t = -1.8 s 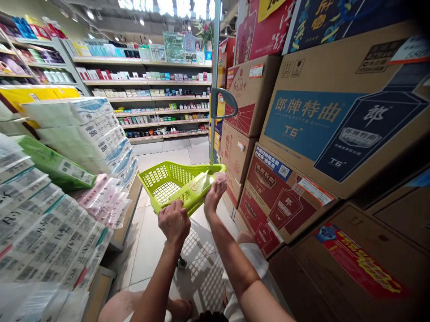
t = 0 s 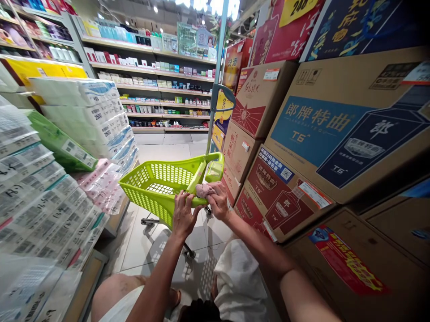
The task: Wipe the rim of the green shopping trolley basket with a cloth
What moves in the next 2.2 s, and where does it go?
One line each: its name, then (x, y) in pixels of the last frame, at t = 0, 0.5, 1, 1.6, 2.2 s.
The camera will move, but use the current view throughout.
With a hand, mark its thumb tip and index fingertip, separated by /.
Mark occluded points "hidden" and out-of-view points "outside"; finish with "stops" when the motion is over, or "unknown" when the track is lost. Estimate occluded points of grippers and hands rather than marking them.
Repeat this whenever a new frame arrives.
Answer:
pink cloth: (205, 190) (219, 187) (231, 185) (218, 189) (219, 185)
left hand: (198, 206)/(196, 197) (200, 205)/(196, 197) (212, 203)/(205, 195) (185, 197)/(185, 197) (192, 198)/(194, 203)

